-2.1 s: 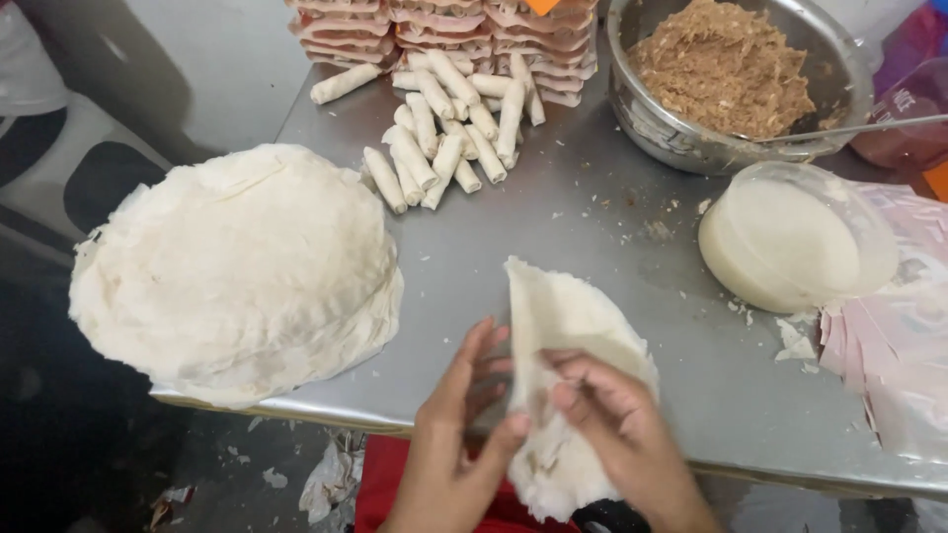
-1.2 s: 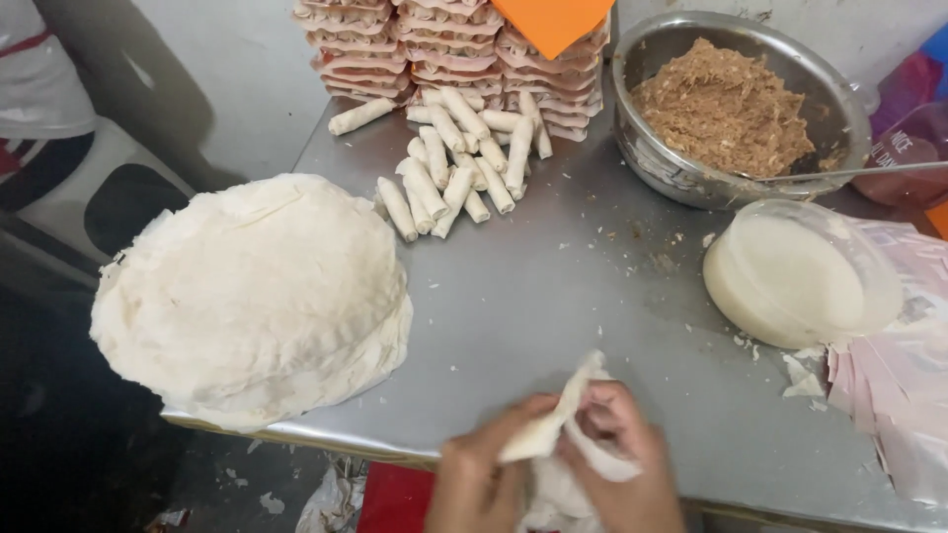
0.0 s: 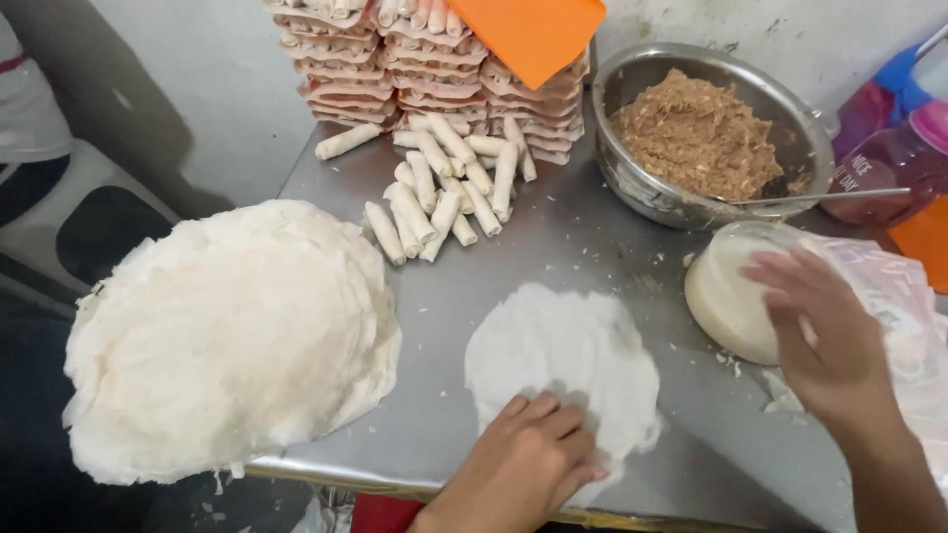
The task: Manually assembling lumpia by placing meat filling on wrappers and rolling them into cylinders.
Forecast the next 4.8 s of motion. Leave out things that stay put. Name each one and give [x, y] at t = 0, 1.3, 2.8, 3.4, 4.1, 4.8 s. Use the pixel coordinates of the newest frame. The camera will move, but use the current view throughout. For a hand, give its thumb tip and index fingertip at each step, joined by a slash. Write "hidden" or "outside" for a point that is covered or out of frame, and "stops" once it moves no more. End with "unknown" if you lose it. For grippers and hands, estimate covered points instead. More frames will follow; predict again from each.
metal fork: [812, 197] [812, 197] [746, 198] [613, 425] [603, 406] [602, 411]
thin white lumpia wrapper: [563, 378] [551, 415] stops
dollop of brown meat filling: hidden hidden [691, 182] [549, 457] [556, 453] [550, 444]
left hand: [601, 478]/[577, 455] [608, 506]/[614, 503] [530, 500]/[542, 472] [564, 474]/[541, 437] [552, 476]/[533, 424] [551, 461]/[532, 406]
right hand: [776, 296]/[757, 283] [581, 307]/[550, 281] [760, 205]/[755, 199] [636, 420]/[631, 428] [614, 429]/[605, 422] [607, 414]/[602, 419]

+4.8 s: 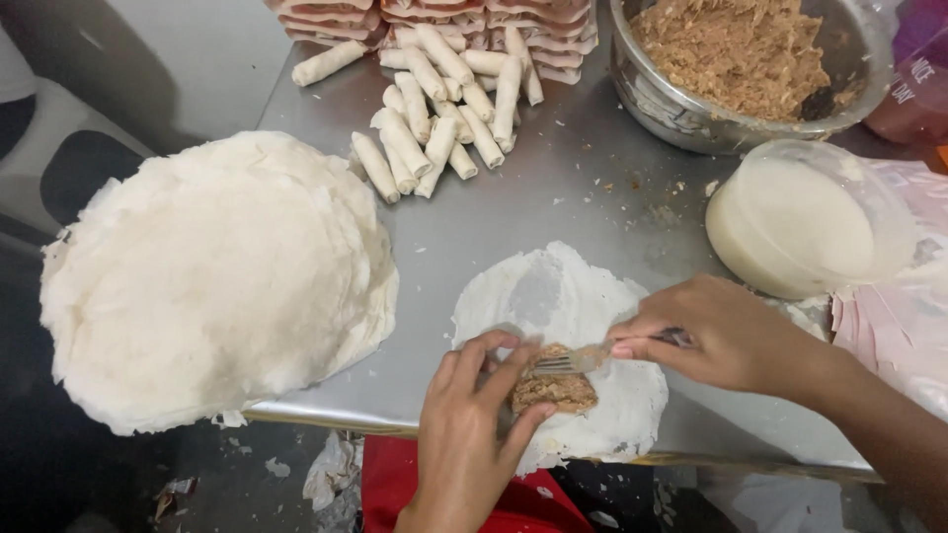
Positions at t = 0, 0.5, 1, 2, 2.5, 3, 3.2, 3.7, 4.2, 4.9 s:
metal fork: [610, 351] [808, 104] [855, 133] stops
thin white lumpia wrapper: [560, 355] [560, 355] [547, 303] [545, 319] [547, 333] [544, 309] [539, 297] [525, 272] [527, 249] [476, 351]
left hand: [555, 402]/[535, 348] [523, 463]/[537, 405] [545, 353]/[548, 327] [501, 397]/[505, 363] [537, 367]/[553, 355] [525, 354]/[542, 330] [505, 303]/[514, 287] [492, 275]/[499, 266] [490, 245]/[498, 241] [543, 378]/[527, 310]
right hand: [615, 354]/[609, 358] [810, 136]/[843, 180] [570, 338]/[559, 336] [625, 370]/[584, 374] [558, 365]/[561, 356] [552, 343]/[556, 333] [542, 280]/[538, 292] [531, 249]/[527, 257] [536, 228]/[529, 235] [612, 210]/[587, 188]

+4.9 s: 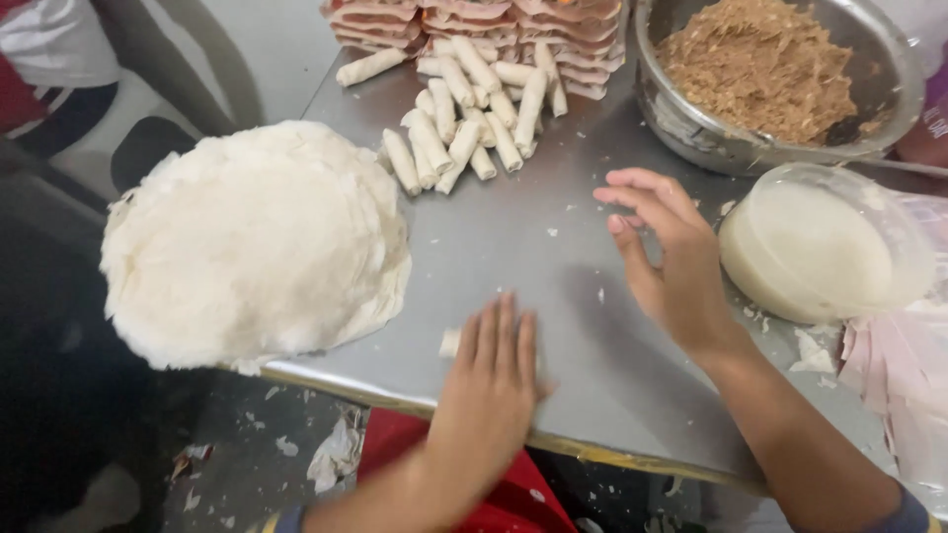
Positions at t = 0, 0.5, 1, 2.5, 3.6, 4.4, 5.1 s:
thin white lumpia wrapper: [481, 345] [484, 281] [514, 49] stops
thin white lumpia wrapper: hidden hidden hidden [579, 347] [550, 410] [583, 347] [547, 342]
small bunch of white wrappers: [240, 249] [240, 249] [264, 252] [576, 343] [548, 402] [260, 242] [260, 242]
left hand: [542, 376]/[533, 310] [519, 252]/[527, 238] [217, 229]/[143, 180] [498, 382]/[488, 330] [475, 376]/[484, 354] [515, 274]/[535, 212] [579, 460]/[606, 372]
right hand: [617, 218]/[596, 197] [610, 230]/[591, 214] [584, 261]/[562, 254] [505, 411]/[508, 398] [616, 380]/[635, 365] [698, 329]/[673, 283] [556, 307]/[520, 273]

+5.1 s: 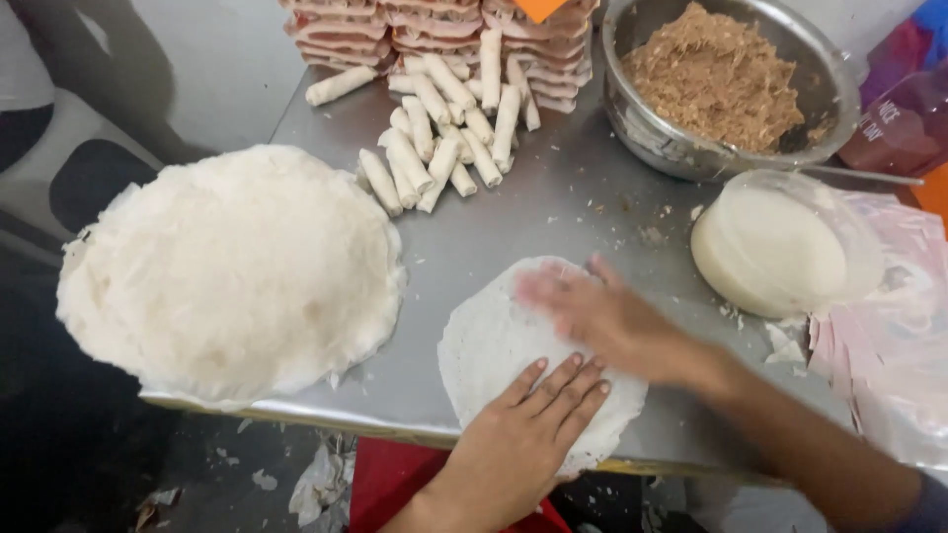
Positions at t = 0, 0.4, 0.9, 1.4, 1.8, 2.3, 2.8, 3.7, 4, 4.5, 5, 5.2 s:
metal fork: [827, 169] [827, 169] [772, 132] [731, 92] [743, 132] [621, 378] [606, 370] [799, 156] stops
thin white lumpia wrapper: [536, 363] [536, 363] [536, 363] [536, 363] [536, 363] [536, 363] [536, 363] [544, 329] [542, 350] [541, 349] [540, 340] [546, 338]
dollop of brown meat filling: hidden hidden hidden hidden [667, 115] [544, 405] [551, 397] hidden hidden hidden hidden hidden
left hand: [584, 475]/[605, 386] [588, 482]/[623, 444] [606, 494]/[632, 448] [611, 478]/[633, 444] [608, 494]/[617, 449] [560, 419]/[551, 369] [541, 424]/[533, 373] [545, 378]/[548, 354] [510, 383]/[519, 368] [479, 396]/[484, 361] [543, 387]/[549, 351] [543, 372]/[550, 368]
right hand: [554, 326]/[512, 292] [575, 284]/[548, 256] [763, 134]/[790, 146] [691, 98]/[704, 97] [715, 136]/[707, 148] [623, 363]/[628, 374] [612, 366]/[615, 372] [557, 359]/[535, 331] [581, 380]/[565, 367] [630, 391]/[607, 361] [548, 364]/[552, 339] [544, 388]/[566, 371]

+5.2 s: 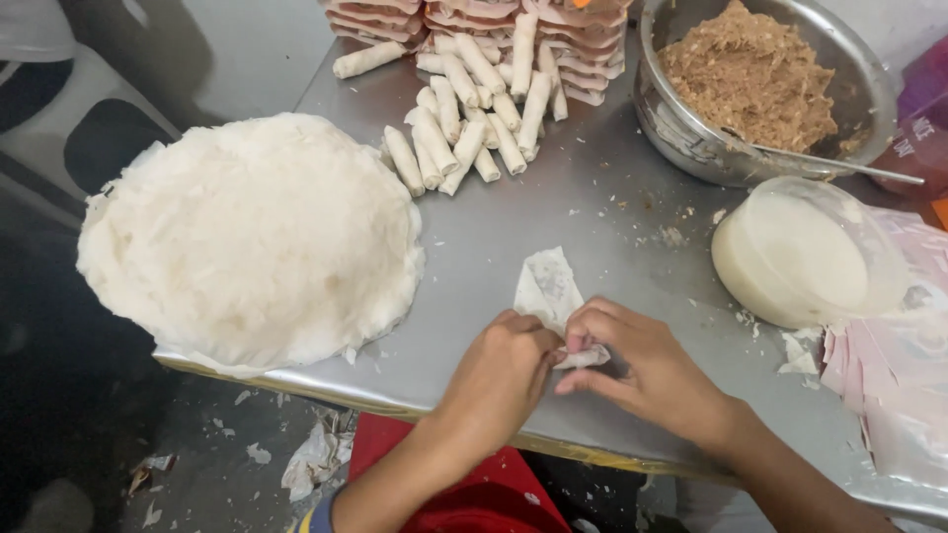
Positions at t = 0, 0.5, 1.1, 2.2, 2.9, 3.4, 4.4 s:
thin white lumpia wrapper: [560, 329] [559, 325] [559, 304] [562, 257] [516, 82] stops
small bunch of white wrappers: [256, 241] [256, 241] [256, 241] [256, 241] [256, 241] [292, 241] [599, 317]
left hand: [554, 362]/[561, 359] [539, 359]/[548, 333] [543, 314]/[547, 307] [541, 250]/[554, 245] [505, 150]/[523, 124] [245, 218]/[227, 211] [535, 366]/[498, 290]
right hand: [556, 377]/[578, 363] [565, 350]/[566, 339] [570, 306]/[569, 309] [577, 245]/[569, 244] [608, 228]/[600, 199] [573, 267]/[557, 255] [574, 356]/[562, 343]

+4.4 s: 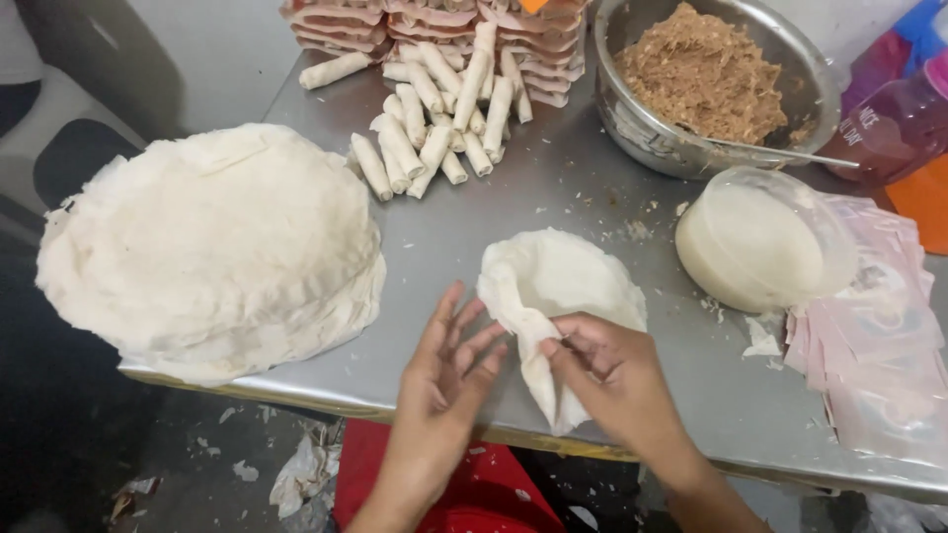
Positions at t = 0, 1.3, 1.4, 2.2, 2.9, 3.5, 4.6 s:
thin white lumpia wrapper: [563, 311] [560, 360] [548, 377] [556, 347] [591, 335] [554, 356] [573, 418]
small bunch of white wrappers: [560, 308] [558, 350] [542, 358] [290, 245] stops
left hand: [499, 360]/[462, 287] [490, 363]/[489, 346] [523, 371]/[511, 343] [554, 350]/[544, 326] [478, 319]/[462, 298] [486, 322]/[499, 298] [602, 375]/[565, 363]
right hand: [539, 348]/[526, 336] [669, 299]/[573, 303] [564, 356]/[559, 332] [549, 347]/[547, 321] [650, 341]/[654, 314] [647, 356]/[655, 343] [582, 392]/[618, 408]

